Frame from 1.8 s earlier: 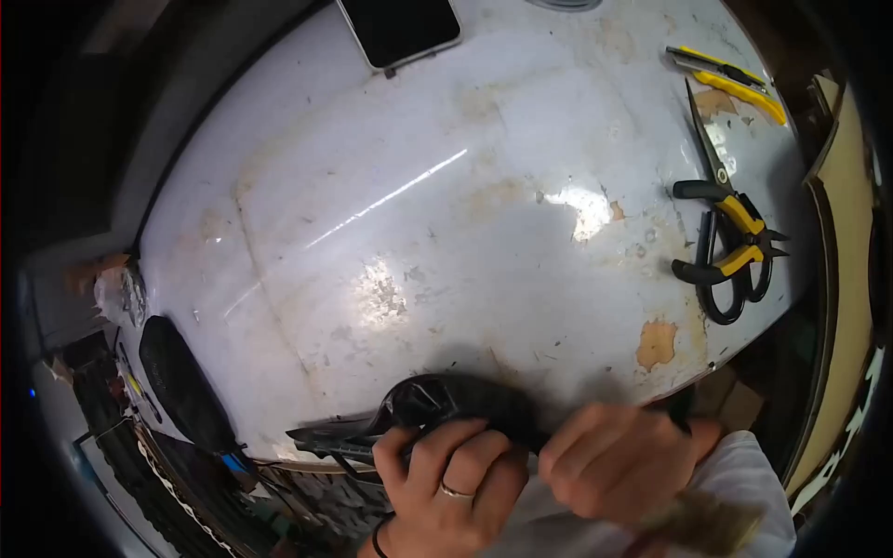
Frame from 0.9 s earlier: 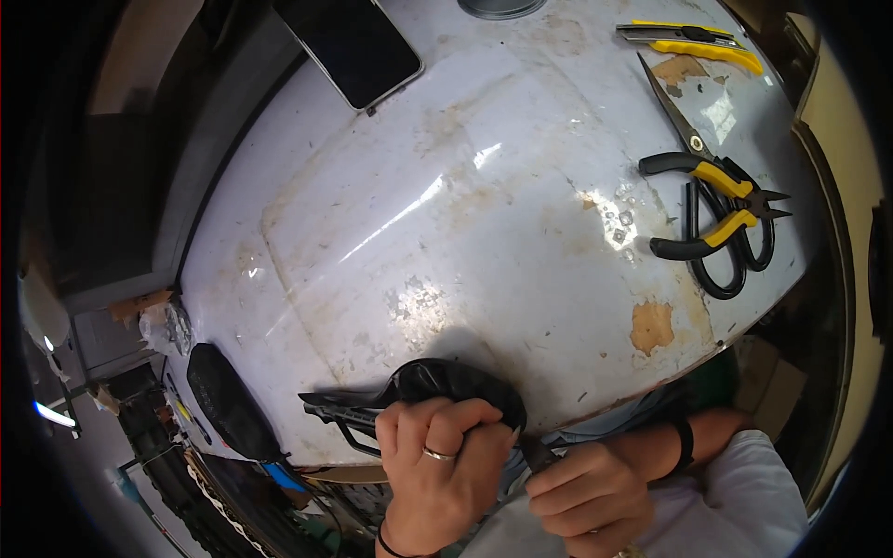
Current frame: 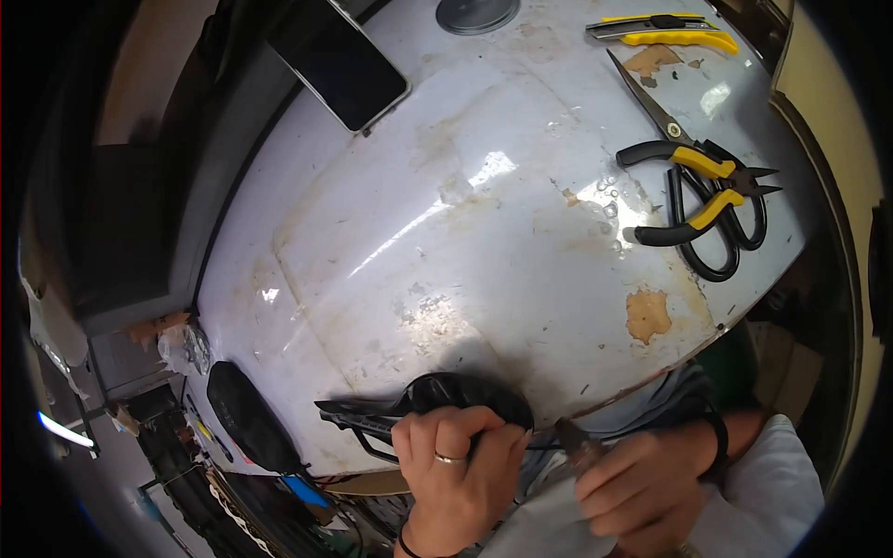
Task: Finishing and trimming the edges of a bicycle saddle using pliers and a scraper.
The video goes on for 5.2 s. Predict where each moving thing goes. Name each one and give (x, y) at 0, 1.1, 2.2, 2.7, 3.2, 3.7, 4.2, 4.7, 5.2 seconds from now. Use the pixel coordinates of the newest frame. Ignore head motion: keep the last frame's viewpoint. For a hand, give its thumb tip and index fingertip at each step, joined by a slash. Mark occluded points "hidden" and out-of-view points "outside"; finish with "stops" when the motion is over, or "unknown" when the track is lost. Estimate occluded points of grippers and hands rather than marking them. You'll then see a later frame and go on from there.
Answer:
black bicycle saddle: (428, 416) (412, 395) (412, 397) (409, 399) (412, 397) (403, 402) stops
scraper with tape-wrapped handle: (631, 505) (647, 484) (634, 459) (622, 466) (638, 479) (583, 502) (609, 490) (569, 482) (611, 491)
left hand: (518, 438)/(517, 427) (526, 443)/(507, 429) (520, 436)/(515, 435) (525, 434)/(514, 439) (527, 426)/(511, 422) (503, 436)/(496, 439) (513, 438)/(504, 448) (508, 445)/(495, 445) (506, 426)/(488, 431)
right hand: (609, 556)/(635, 520) (611, 544)/(633, 501) (600, 536)/(620, 494) outside/(616, 502) (631, 546)/(644, 489) outside/(601, 529) (592, 553)/(612, 517) (522, 551)/(568, 507) (582, 552)/(604, 508)

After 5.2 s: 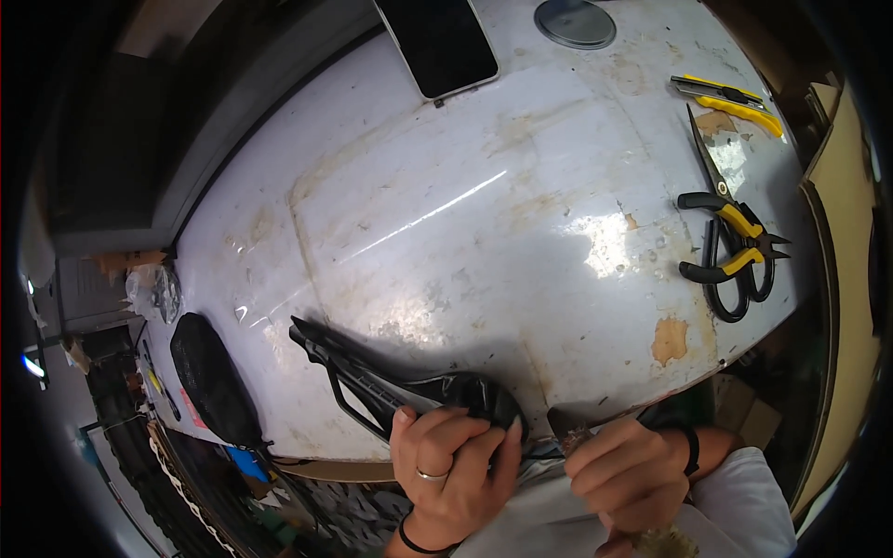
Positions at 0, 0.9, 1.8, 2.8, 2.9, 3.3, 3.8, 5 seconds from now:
black bicycle saddle: (403, 392) (407, 389) (459, 368) (481, 337) stops
scraper with tape-wrapped handle: (624, 497) (592, 487) (627, 511) (580, 528) (567, 524) (573, 517) (571, 512) (603, 507)
left hand: (512, 431)/(498, 434) (512, 425)/(511, 432) (490, 448)/(461, 439) (524, 438)/(503, 444) (521, 435)/(501, 443) (516, 443)/(501, 446) (515, 444)/(501, 445) (525, 448)/(499, 456)
right hand: (596, 554)/(615, 513) outside/(596, 520) (569, 519)/(619, 476) (534, 553)/(557, 529) (525, 545)/(548, 524) (533, 529)/(550, 511) (534, 537)/(553, 512) (566, 553)/(574, 521)

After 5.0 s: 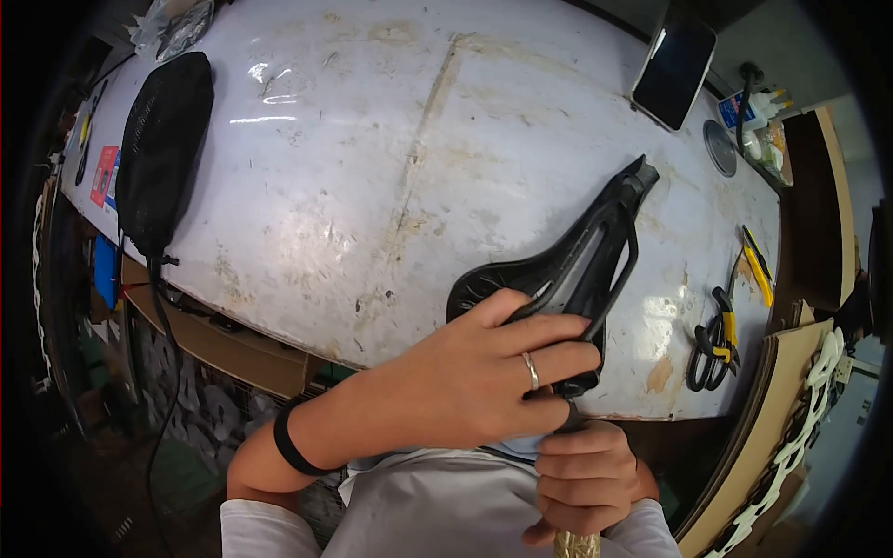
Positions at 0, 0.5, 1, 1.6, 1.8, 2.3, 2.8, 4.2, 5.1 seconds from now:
black bicycle saddle: (568, 286) (566, 277) (571, 278) (574, 278) (576, 277) (588, 292) (575, 297) (578, 306) (574, 319)
scraper with tape-wrapped handle: (576, 495) (596, 495) (582, 496) (590, 443) (635, 440) (611, 514) (519, 494) (601, 527) (514, 502)
left hand: (538, 412)/(519, 409) (539, 402)/(523, 401) (545, 395)/(541, 395) (559, 391)/(558, 377) (556, 392)/(564, 377) (562, 400)/(549, 386) (553, 395)/(528, 385) (545, 420)/(565, 389) (549, 403)/(529, 384)
right hand: (514, 540)/(546, 504) (527, 536)/(555, 499) (525, 530)/(552, 492) (580, 397)/(590, 377) (604, 393)/(609, 381) (548, 526)/(581, 497) (457, 484)/(494, 491) outside/(578, 535) (454, 495)/(492, 494)

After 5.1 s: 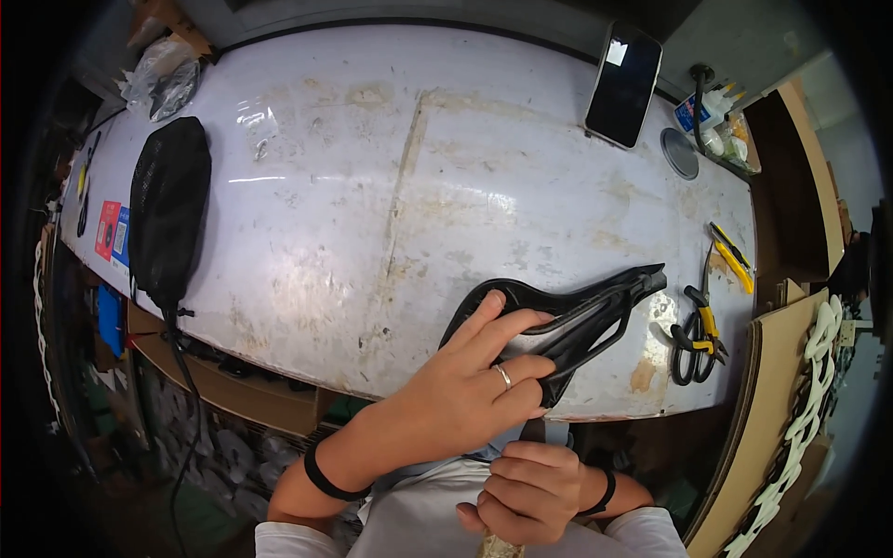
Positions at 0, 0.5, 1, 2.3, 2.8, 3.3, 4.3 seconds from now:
black bicycle saddle: (547, 335) (548, 336) (549, 345) (540, 340) (550, 361) (551, 354) (558, 354)
scraper with tape-wrapped handle: (515, 502) (583, 489) (556, 495) (549, 499) (614, 475) (562, 490) (552, 501)
left hand: (535, 410)/(513, 396) (519, 414)/(501, 415) (514, 414)/(501, 422) (532, 408)/(518, 405) (520, 423)/(512, 428) (527, 410)/(508, 423) (537, 347)/(548, 306)
right hand: (460, 502)/(494, 497) (535, 528)/(551, 497) (513, 525)/(535, 506) (502, 539)/(527, 515) (576, 520)/(576, 497) (529, 528)/(545, 502) (504, 533)/(530, 510)

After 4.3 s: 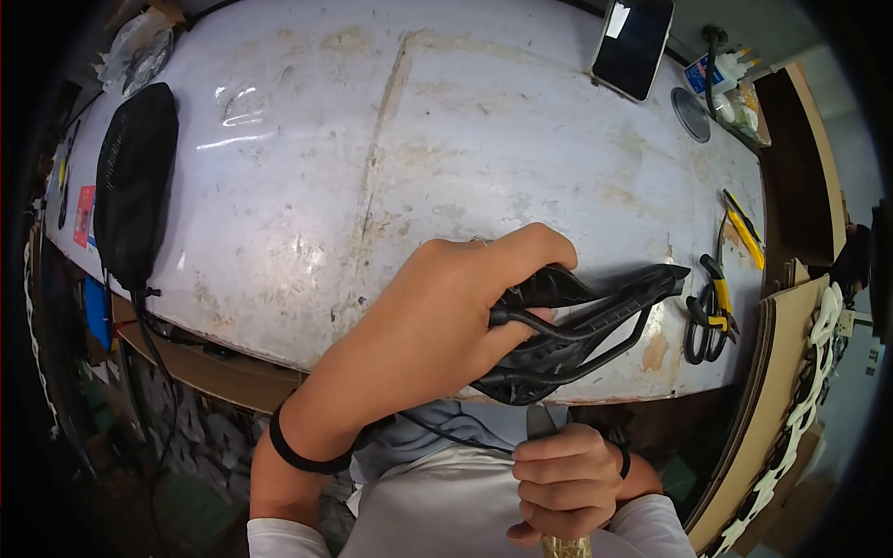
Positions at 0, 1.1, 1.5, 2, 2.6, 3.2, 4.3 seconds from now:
black bicycle saddle: (565, 328) (563, 327) (538, 381) (559, 375) (530, 305) (544, 276) (546, 275)
scraper with tape-wrapped handle: (557, 495) (531, 493) (581, 509) (577, 497) (576, 503) (552, 476) (545, 483)
left hand: (540, 319)/(553, 271) (536, 320)/(548, 280) (498, 370)/(522, 337) (475, 388)/(524, 357) (477, 338)/(498, 267) (487, 301)/(503, 239) (491, 319)/(493, 248)
right hand: (503, 531)/(532, 505) (491, 521)/(519, 504) (557, 552)/(563, 520) (529, 517)/(555, 493) (556, 553)/(567, 520) (498, 505)/(536, 481) (498, 504)/(526, 484)

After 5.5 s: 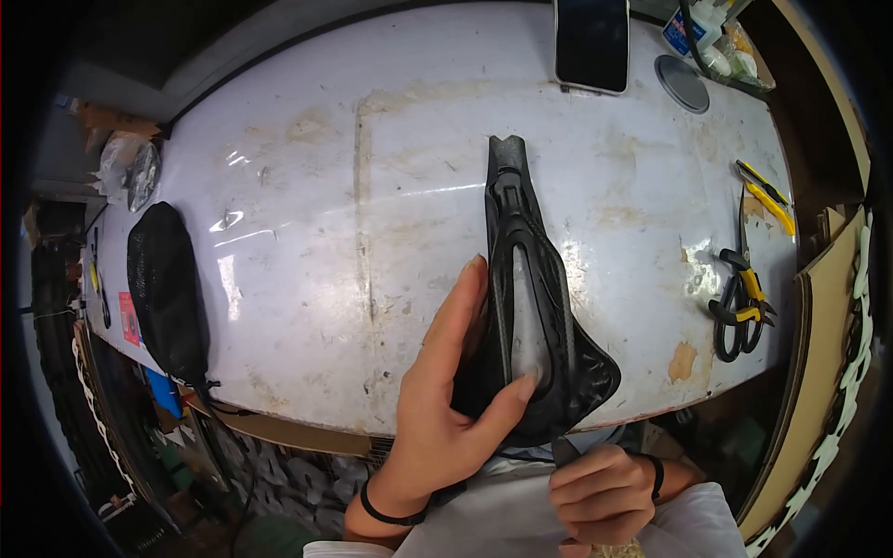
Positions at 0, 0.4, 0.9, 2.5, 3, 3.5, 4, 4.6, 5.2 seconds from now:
black bicycle saddle: (530, 315) (530, 311) hidden (485, 404) (502, 402) (500, 400) (487, 412) stops
scraper with tape-wrapped handle: (596, 513) (618, 510) (614, 535) (674, 224) stops
yellow and black pliers: (745, 299) (745, 299) (745, 299) (726, 296) (729, 423) (690, 396) (702, 432) (690, 373) (706, 430)
right hand: (560, 540)/(578, 518) (594, 535)/(597, 513) outside/(586, 533) (707, 325)/(736, 308) (750, 457)/(761, 381) (754, 403)/(736, 354) (769, 468)/(776, 396) (777, 366)/(755, 315) (758, 480)/(772, 368)

